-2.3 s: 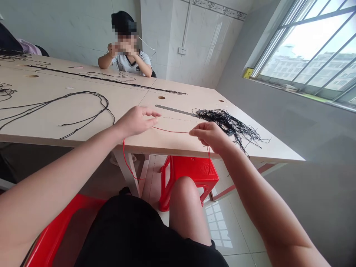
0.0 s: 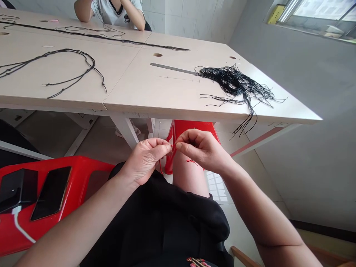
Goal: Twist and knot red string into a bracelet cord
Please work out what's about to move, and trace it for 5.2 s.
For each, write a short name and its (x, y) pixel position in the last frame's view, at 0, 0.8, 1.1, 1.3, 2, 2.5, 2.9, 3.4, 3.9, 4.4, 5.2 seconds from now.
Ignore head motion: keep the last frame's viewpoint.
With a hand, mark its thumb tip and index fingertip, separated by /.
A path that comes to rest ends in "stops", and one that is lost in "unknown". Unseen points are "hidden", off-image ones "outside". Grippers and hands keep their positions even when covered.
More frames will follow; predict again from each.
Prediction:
thin red string: (174, 145) (173, 151) (174, 151) (175, 150) (169, 152) (168, 155) (169, 160) (170, 155) (171, 156) (171, 152) (168, 161)
left hand: (176, 148)/(171, 150) (181, 156)/(176, 157) (175, 150)/(172, 153) (171, 150)/(168, 153) (167, 154)/(164, 157) (164, 154)/(162, 156) (173, 157)/(170, 160) (173, 156)/(171, 159) (173, 157)/(169, 159) (168, 152)/(166, 155) (175, 156)/(171, 159)
right hand: (177, 146)/(179, 150) (175, 150)/(178, 153) (177, 150)/(178, 153) (186, 152)/(186, 151) (170, 174)/(170, 155) (178, 165)/(174, 163) (168, 166)/(168, 169) (171, 157)/(171, 159) (172, 159)/(171, 162) (178, 163)/(177, 172) (170, 160)/(167, 163)

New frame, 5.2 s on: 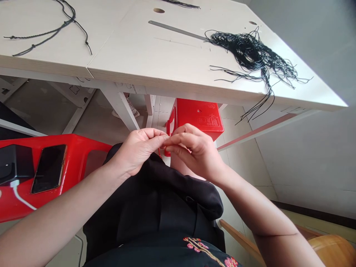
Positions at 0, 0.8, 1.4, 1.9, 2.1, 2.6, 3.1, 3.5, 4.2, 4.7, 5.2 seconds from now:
thin red string: (165, 143) (171, 142) (172, 146) (163, 141) (165, 142) (168, 142) (167, 139) (169, 137) (165, 135) (169, 136) (170, 140)
left hand: (174, 138)/(169, 140) (175, 146)/(172, 145) (173, 149)/(171, 152) (162, 142)/(159, 145) (163, 142)/(160, 145) (169, 146)/(165, 149) (169, 137)/(167, 140) (165, 140)/(166, 143) (164, 135)/(163, 137) (168, 138)/(168, 140) (168, 142)/(170, 144)
right hand: (168, 142)/(165, 145) (171, 141)/(172, 144) (173, 144)/(175, 146) (174, 148)/(177, 141) (178, 150)/(176, 151) (166, 137)/(169, 142) (166, 137)/(167, 145) (164, 139)/(170, 147) (167, 139)/(165, 140) (171, 139)/(169, 145) (168, 146)/(169, 144)

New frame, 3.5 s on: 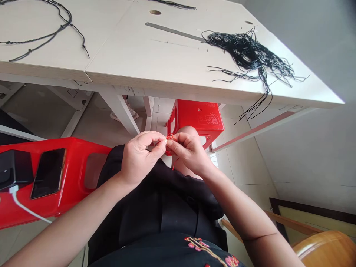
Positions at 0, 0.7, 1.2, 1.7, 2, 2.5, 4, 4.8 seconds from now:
thin red string: (169, 139) (165, 137) (169, 137) (170, 141) (170, 145) (171, 144) (174, 144) (178, 148)
right hand: (164, 140)/(170, 149) (167, 141)/(165, 142) (171, 140)/(169, 146) (168, 148)/(169, 145) (171, 147)/(173, 150) (173, 147)/(175, 150) (178, 148)/(178, 151) (189, 166)/(188, 151)

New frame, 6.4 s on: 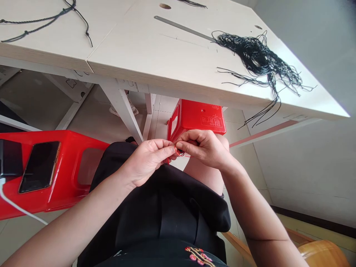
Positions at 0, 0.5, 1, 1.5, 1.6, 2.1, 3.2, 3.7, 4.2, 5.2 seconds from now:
thin red string: (176, 148) (175, 150) (180, 156) (172, 150) (172, 150) (177, 157) (171, 159) (169, 157) (170, 148) (163, 152)
left hand: (182, 146)/(179, 149) (178, 145)/(178, 150) (184, 160)/(180, 159) (171, 149)/(168, 151) (171, 151)/(168, 152) (182, 164)/(175, 161) (174, 167)/(170, 169) (176, 163)/(171, 166) (174, 149)/(171, 152) (171, 160)/(170, 164)
right hand: (175, 146)/(178, 151) (174, 145)/(177, 152) (179, 136)/(181, 140) (176, 154)/(177, 147) (179, 151)/(180, 152) (188, 140)/(186, 148) (172, 153)/(170, 159) (175, 149)/(173, 139) (171, 156)/(176, 155) (167, 149)/(170, 156)

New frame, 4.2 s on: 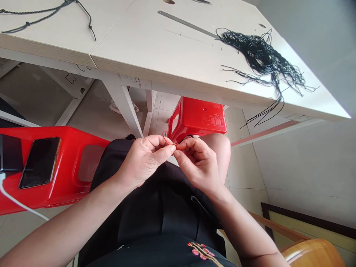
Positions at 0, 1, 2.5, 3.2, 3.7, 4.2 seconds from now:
thin red string: (173, 145) (166, 150) (171, 140) (170, 143) (165, 147) (166, 141)
left hand: (177, 146)/(174, 150) (174, 158)/(173, 162) (173, 137)/(170, 141) (176, 149)/(172, 153) (172, 154)/(167, 160) (171, 138)/(168, 144)
right hand: (174, 153)/(179, 153) (170, 147)/(173, 153) (173, 144)/(171, 146) (172, 145)/(172, 143) (170, 145)/(173, 154) (167, 148)/(171, 140)

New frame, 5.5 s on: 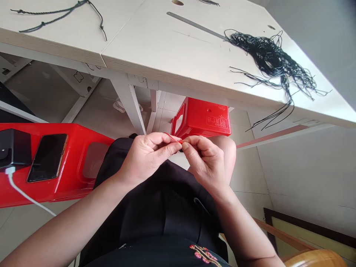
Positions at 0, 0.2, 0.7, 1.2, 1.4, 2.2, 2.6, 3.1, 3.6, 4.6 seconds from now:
thin red string: (180, 142) (179, 142) (176, 143) (173, 143) (173, 143) (171, 139) (173, 138) (171, 139) (173, 139) (171, 146)
left hand: (184, 145)/(181, 146) (181, 145)/(180, 146) (177, 145)/(172, 149) (179, 149)/(173, 155) (178, 150)/(173, 155) (172, 137)/(172, 142) (174, 138)/(173, 143) (173, 141)/(172, 146) (175, 141)/(174, 145) (170, 153)/(170, 155)
right hand: (184, 144)/(182, 151) (184, 146)/(181, 153) (183, 148)/(180, 154) (175, 144)/(176, 149) (179, 142)/(181, 152) (171, 145)/(175, 143) (177, 142)/(177, 147) (176, 143)/(175, 150) (176, 144)/(177, 150) (176, 151)/(175, 157)

